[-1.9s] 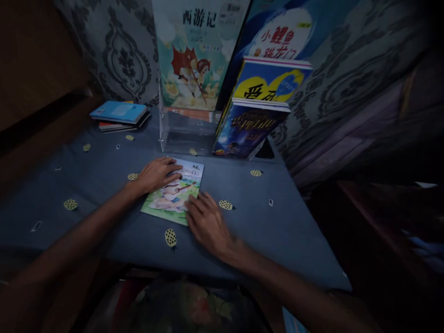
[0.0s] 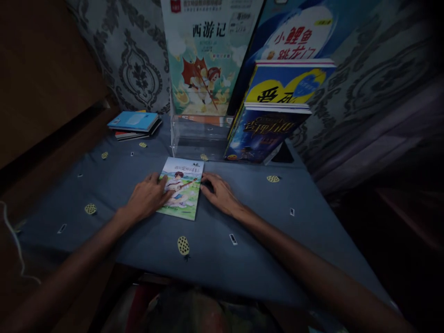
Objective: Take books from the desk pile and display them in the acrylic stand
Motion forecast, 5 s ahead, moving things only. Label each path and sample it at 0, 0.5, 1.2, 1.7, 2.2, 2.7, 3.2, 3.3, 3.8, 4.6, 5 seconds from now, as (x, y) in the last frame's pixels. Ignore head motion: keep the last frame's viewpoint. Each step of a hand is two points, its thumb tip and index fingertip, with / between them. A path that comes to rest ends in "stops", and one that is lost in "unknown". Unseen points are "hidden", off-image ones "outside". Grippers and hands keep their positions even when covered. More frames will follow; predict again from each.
book with guitar-playing boy cover: (180, 188) (178, 186) (180, 184) (179, 185) (178, 185) (178, 185) (178, 183) (178, 183) (178, 182) (181, 183) (186, 173)
left hand: (171, 189)/(166, 180) (176, 217)/(183, 201) (176, 207)/(181, 203) (182, 207)/(185, 196) (174, 171)/(171, 163) (168, 171)/(169, 161) (168, 167)/(164, 158) (171, 170)/(168, 161) (173, 171)/(169, 161) (175, 167)/(168, 155) (170, 162)/(164, 148)
right hand: (202, 187)/(198, 184) (206, 184)/(200, 180) (201, 191)/(194, 188) (192, 206)/(184, 204) (197, 196)/(192, 191) (198, 196)/(193, 189) (199, 196)/(193, 190) (199, 196)/(193, 190) (198, 196)/(194, 190) (203, 189)/(202, 177) (206, 176)/(206, 180)

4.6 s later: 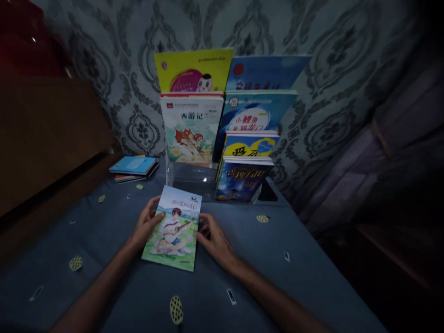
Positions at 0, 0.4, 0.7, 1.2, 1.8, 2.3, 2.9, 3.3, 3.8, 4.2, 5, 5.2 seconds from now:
book with guitar-playing boy cover: (174, 227) (180, 217) (180, 216) (178, 217) (181, 189) (188, 164) (187, 146) (185, 150) (189, 159) stops
left hand: (168, 211)/(162, 197) (163, 208)/(159, 193) (164, 208)/(163, 197) (165, 214)/(164, 201) (167, 191)/(165, 185) (170, 167)/(165, 167) (169, 152)/(165, 150) (170, 155)/(166, 150) (171, 155)/(168, 150) (172, 152)/(170, 147) (172, 151)/(168, 141) (172, 151)/(168, 141)
right hand: (195, 232)/(195, 219) (196, 220)/(197, 224) (198, 221)/(197, 224) (197, 225)/(191, 218) (198, 199)/(193, 191) (205, 174)/(202, 169) (207, 157)/(203, 151) (204, 161)/(200, 154) (204, 166)/(205, 151) stops

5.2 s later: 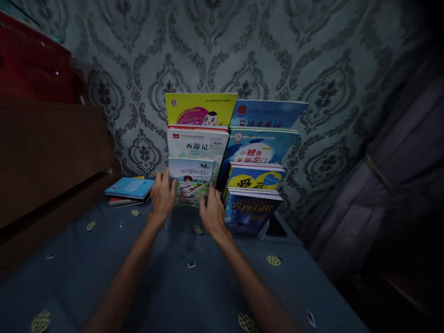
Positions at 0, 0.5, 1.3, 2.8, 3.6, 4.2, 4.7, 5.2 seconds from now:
book with guitar-playing boy cover: (191, 183) (190, 183) (190, 184) (190, 192) stops
light blue book with girl cover: (129, 187) (129, 187) (129, 187) (129, 187) (131, 189) (131, 201) (130, 233) (144, 293)
left hand: (174, 178)/(170, 168) (173, 178)/(170, 168) (172, 176)/(169, 166) (148, 178)/(148, 175) (145, 202)/(141, 195) (131, 222)/(134, 217) (122, 263)/(132, 254) unknown

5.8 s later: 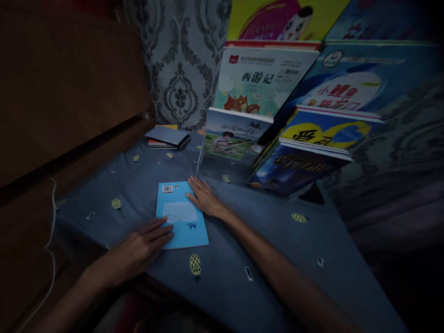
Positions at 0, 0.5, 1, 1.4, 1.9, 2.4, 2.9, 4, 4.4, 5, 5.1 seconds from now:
light blue book with girl cover: (180, 213) (177, 216) (177, 215) (177, 217) (177, 216) (179, 216) (178, 218) (178, 217) (178, 218) (185, 255) (187, 256)
left hand: (158, 248)/(177, 236) (171, 200)/(175, 187) (196, 223)/(206, 213) (195, 266)/(210, 249) (192, 263)/(209, 252) (177, 258)/(176, 219) (174, 254)/(171, 218) unknown
right hand: (185, 194)/(187, 180) (192, 202)/(193, 185) (200, 196)/(194, 186) (195, 200)/(194, 187) (157, 217)/(147, 208) (169, 196)/(165, 185) (175, 202)/(172, 189) (176, 204)/(173, 189) (180, 239)/(173, 214) (201, 332)/(182, 269) (204, 321)/(185, 274)

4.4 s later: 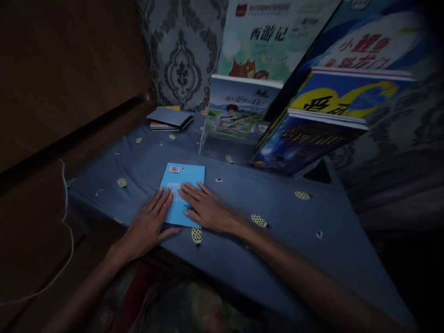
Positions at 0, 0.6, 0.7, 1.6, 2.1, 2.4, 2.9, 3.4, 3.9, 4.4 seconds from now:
light blue book with girl cover: (180, 194) (187, 226) (189, 226) (223, 181) (215, 195) stops
left hand: (178, 230)/(174, 195) (163, 250)/(178, 230) (166, 260)/(181, 233) unknown
right hand: (182, 214)/(176, 192) (201, 286)/(185, 236) (205, 278)/(187, 240) (243, 179)/(233, 191) (236, 195)/(235, 197) (235, 196)/(232, 191) (234, 197)/(231, 191) (237, 196)/(232, 191) (236, 197)/(231, 191) (209, 186)/(205, 174)

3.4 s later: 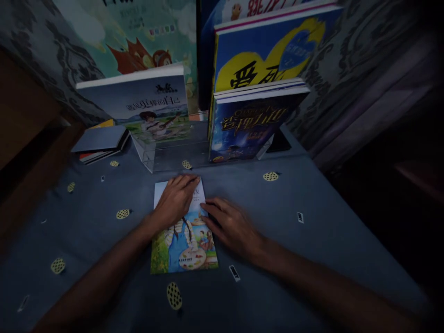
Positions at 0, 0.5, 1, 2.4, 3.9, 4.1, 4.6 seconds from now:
left hand: (191, 191)/(202, 180) (183, 194)/(189, 184) (158, 203)/(163, 189) (144, 272)/(160, 261) (178, 195)/(185, 187) (191, 193)/(198, 184) (192, 190)/(202, 184)
right hand: (204, 216)/(197, 209) (203, 217)/(197, 208) (171, 213)/(163, 199) (195, 196)/(188, 181) (206, 186)/(194, 173) (207, 186)/(195, 170) (208, 198)/(190, 188)

